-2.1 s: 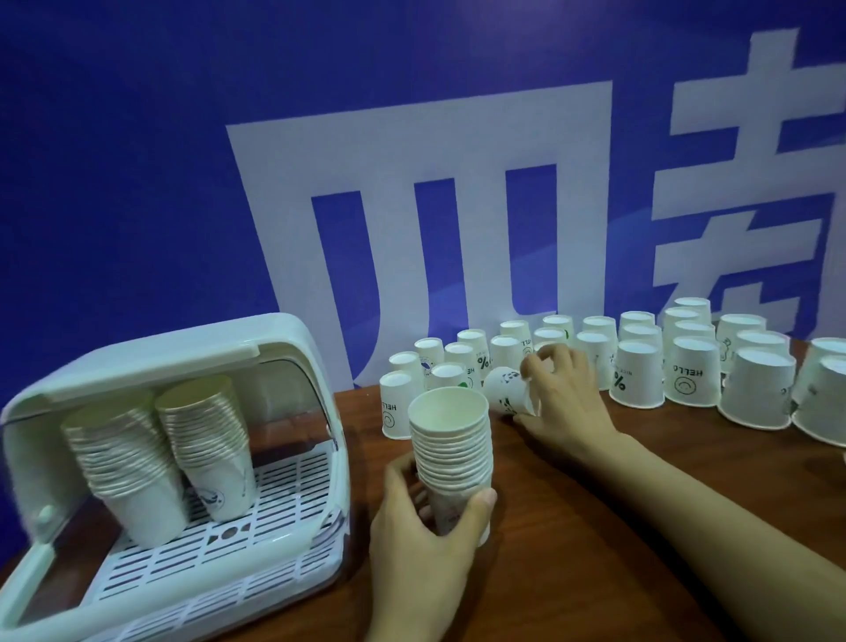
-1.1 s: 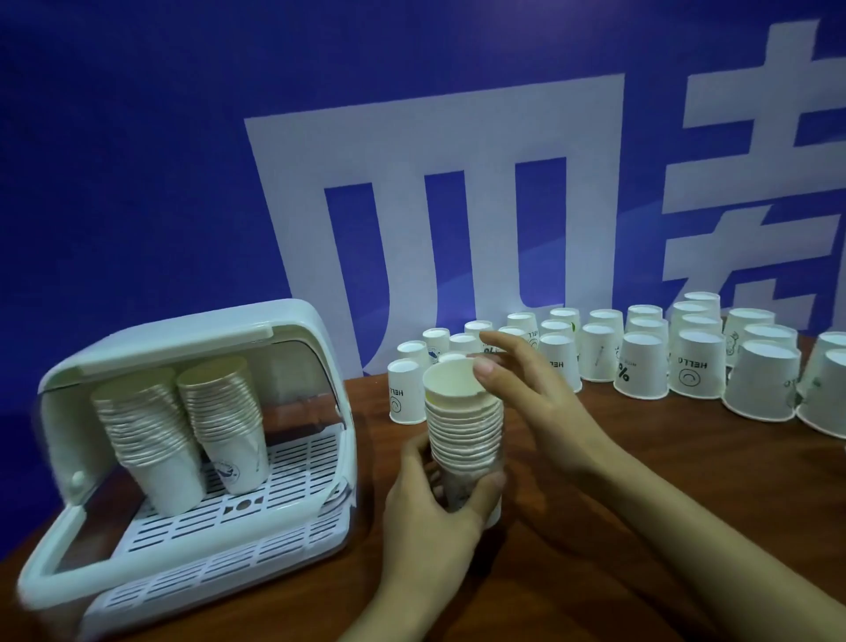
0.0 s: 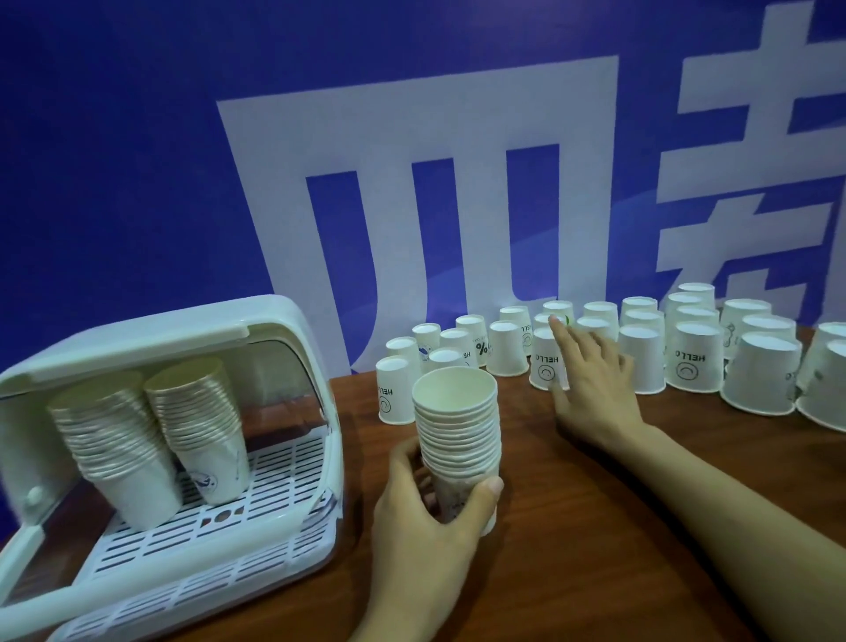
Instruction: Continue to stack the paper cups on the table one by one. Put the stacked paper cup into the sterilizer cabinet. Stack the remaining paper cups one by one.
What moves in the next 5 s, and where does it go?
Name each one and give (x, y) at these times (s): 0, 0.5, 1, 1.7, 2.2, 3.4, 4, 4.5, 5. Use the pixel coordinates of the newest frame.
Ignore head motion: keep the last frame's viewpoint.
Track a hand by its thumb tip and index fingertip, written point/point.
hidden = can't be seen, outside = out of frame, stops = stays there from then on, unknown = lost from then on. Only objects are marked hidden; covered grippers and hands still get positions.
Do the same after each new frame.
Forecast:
tall stack of paper cups: (459, 447) (457, 445) (460, 445) (459, 450) (295, 419) (268, 428) (283, 415) stops
HELLO smiley paper cup: (547, 359) (547, 359) (577, 368) (526, 339) (507, 395) (506, 423) (519, 424) (584, 378) (576, 386)
left hand: (499, 488)/(444, 440) (498, 488)/(448, 440) (498, 488)/(449, 440) (496, 484)/(436, 438) (335, 403)/(308, 438) (310, 447)/(259, 456) (382, 360)/(357, 408) (446, 396)/(453, 341) (470, 399)/(435, 421)
right hand: (560, 387)/(558, 317) (548, 396)/(563, 330) (545, 382)/(571, 342) (498, 344)/(530, 321) (473, 398)/(493, 369) (460, 438)/(475, 406) (463, 422)/(481, 387) (519, 386)/(546, 367) (525, 384)/(548, 372)

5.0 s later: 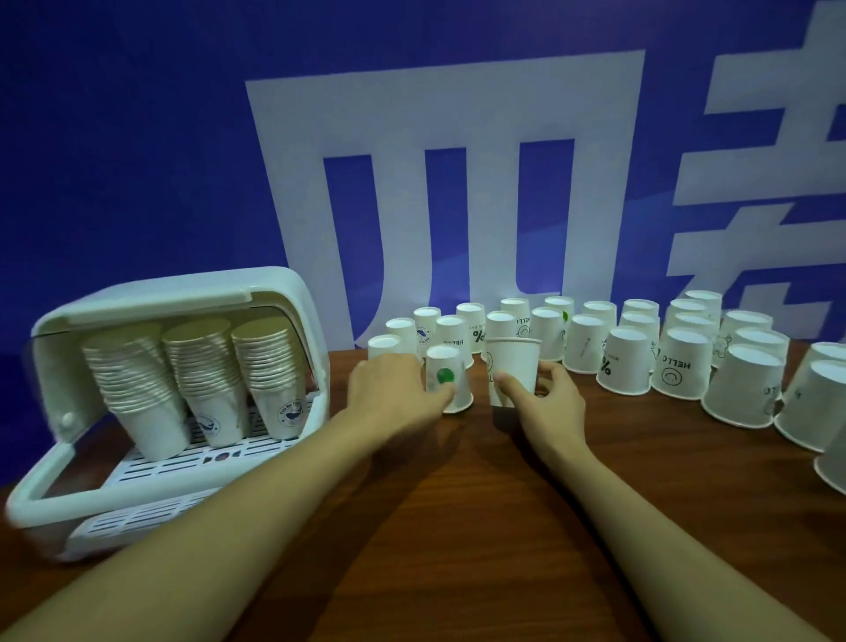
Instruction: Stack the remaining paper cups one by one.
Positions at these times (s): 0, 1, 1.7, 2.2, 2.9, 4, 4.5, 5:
HELLO smiley paper cup: (512, 371) (520, 364) (534, 360) (524, 361) (490, 372) (400, 394) hidden hidden
paper cup with green leaf print: (448, 379) (400, 411) (458, 363) (449, 382) (410, 435) (369, 424) (404, 423) (387, 419)
HELLO smiley paper cup: (385, 347) (385, 347) (385, 347) (385, 347) (385, 347) (385, 347) (385, 347) (408, 318)
left hand: (449, 380)/(413, 396) (420, 420)/(381, 381) (492, 381)/(430, 355) (441, 379)/(430, 376) (461, 456)/(401, 376) (431, 436)/(403, 402) (202, 564)/(191, 522) (447, 442)/(418, 414)
right hand: (502, 371)/(527, 363) (507, 365)/(532, 361) (524, 357)/(535, 361) (510, 362)/(527, 362) (477, 381)/(494, 361) (410, 386)/(406, 404) (380, 342)/(364, 313) (409, 346)/(429, 306)

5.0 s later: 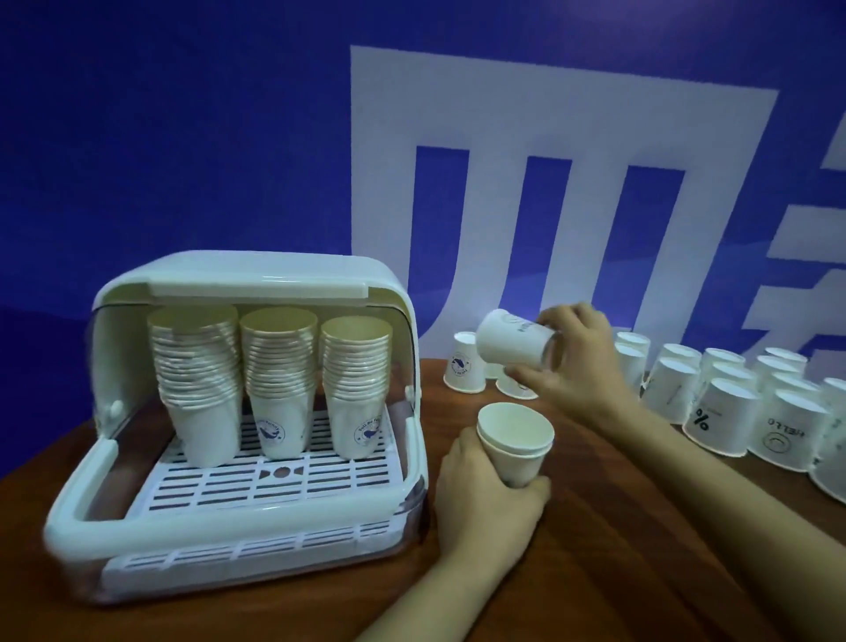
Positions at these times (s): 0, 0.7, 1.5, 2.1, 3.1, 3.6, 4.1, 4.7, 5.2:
paper cup with green leaf print: (516, 463) (513, 468) (541, 482) (552, 486) (527, 468) (513, 466) (518, 469) stops
HELLO smiley paper cup: (514, 340) (536, 393) (547, 440) hidden hidden hidden hidden hidden hidden
paper cup with percent sign: (722, 416) (722, 416) (722, 416) (696, 411) (519, 392) (510, 418) hidden hidden hidden
HELLO smiley paper cup: (516, 385) (516, 385) (516, 385) (516, 385) (516, 385) (516, 385) (532, 369) (555, 389) (480, 386)
left hand: (546, 488)/(509, 450) (564, 490)/(514, 438) (594, 512)/(546, 449) (594, 515)/(556, 459) (574, 487)/(517, 442) (558, 484)/(509, 435) (556, 482)/(515, 434) (557, 477)/(507, 442) (569, 485)/(513, 431)
right hand: (510, 372)/(537, 329) (526, 430)/(536, 389) (582, 377)/(554, 394) (676, 418)/(722, 397) (534, 441)/(545, 361) (541, 410)/(534, 373) (527, 380)/(534, 330) (575, 405)/(598, 382) (510, 411)/(526, 359)

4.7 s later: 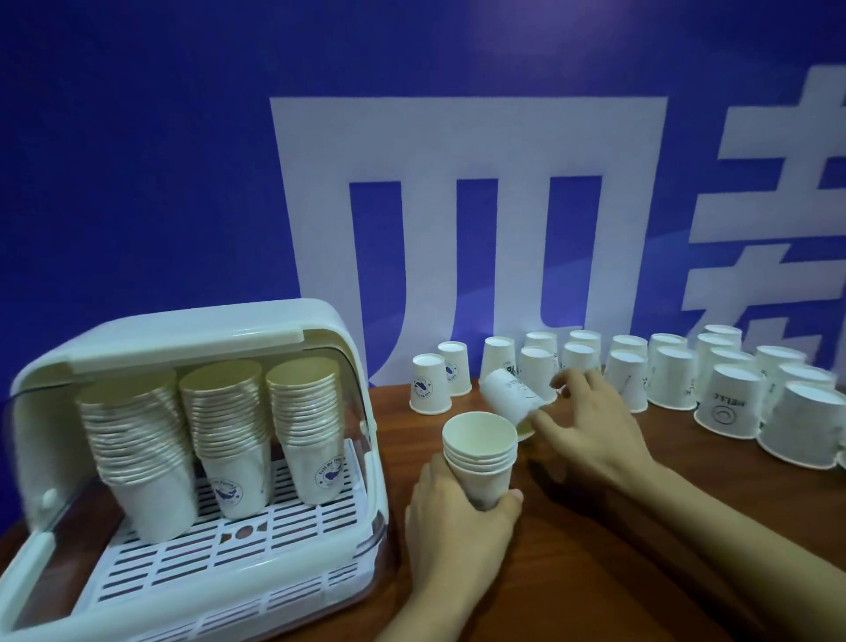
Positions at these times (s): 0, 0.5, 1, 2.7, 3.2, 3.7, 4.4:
HELLO smiley paper cup: (510, 398) (443, 406) (484, 373) hidden hidden hidden hidden
paper cup with blue whale logo: (430, 384) (430, 384) (430, 384) (430, 384) hidden hidden (475, 403)
left hand: (519, 486)/(469, 459) (526, 494)/(472, 448) (534, 495)/(481, 462) unknown
right hand: (530, 411)/(551, 385) (474, 426)/(484, 372) (482, 399)/(494, 374) unknown

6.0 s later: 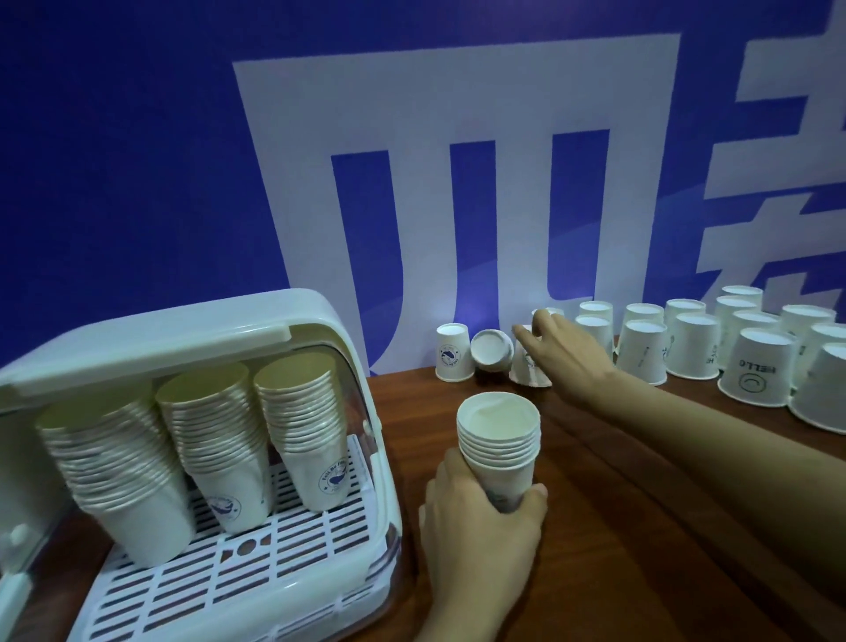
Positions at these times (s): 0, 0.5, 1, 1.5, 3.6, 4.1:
paper cup with green leaf print: (502, 482) (503, 484) (503, 482) (520, 489) (492, 480) (495, 480)
paper cup with percent sign: (492, 349) (492, 349) (492, 349) (492, 349) (492, 349) (484, 375)
paper cup with blue whale logo: (529, 364) (529, 364) (573, 348) (533, 382) (490, 409) hidden
left hand: (569, 508)/(520, 468) (551, 484)/(489, 450) (548, 481)/(487, 456) (568, 498)/(510, 438) (478, 483)/(423, 451) (534, 473)/(477, 444)
right hand: (556, 359)/(527, 328) (557, 363)/(508, 323) (592, 376)/(590, 333) (504, 417)/(502, 392) (525, 346)/(552, 328) (487, 401)/(496, 365)

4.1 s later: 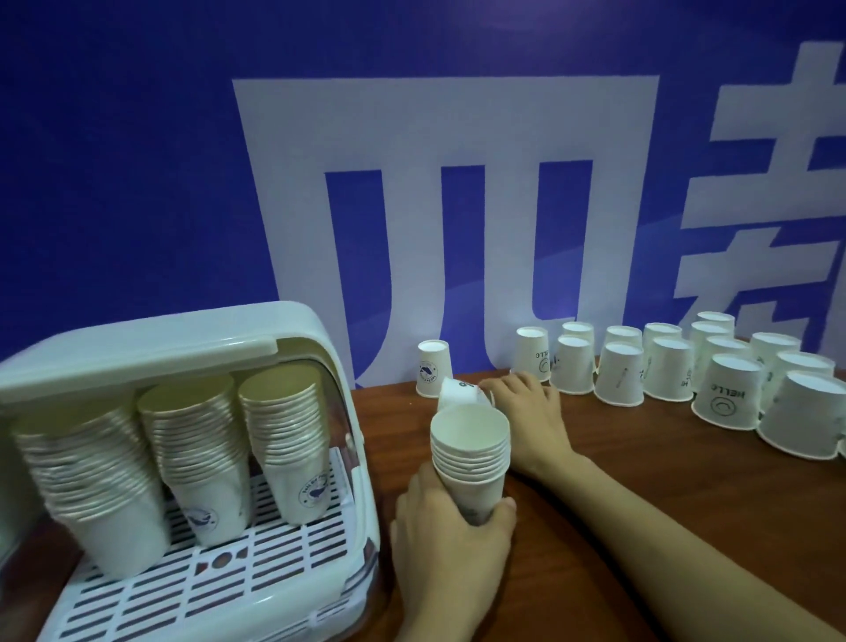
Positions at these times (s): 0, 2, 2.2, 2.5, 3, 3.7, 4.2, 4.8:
paper cup with green leaf print: (473, 498) hidden hidden (457, 492) (497, 501) (512, 512) stops
paper cup with blue whale logo: (434, 367) hidden hidden (552, 436) (591, 355) (506, 415) hidden hidden
paper cup with blue logo and lettering: (620, 373) (620, 373) (620, 373) (620, 373) (620, 373) (620, 373) (621, 371) (607, 399)

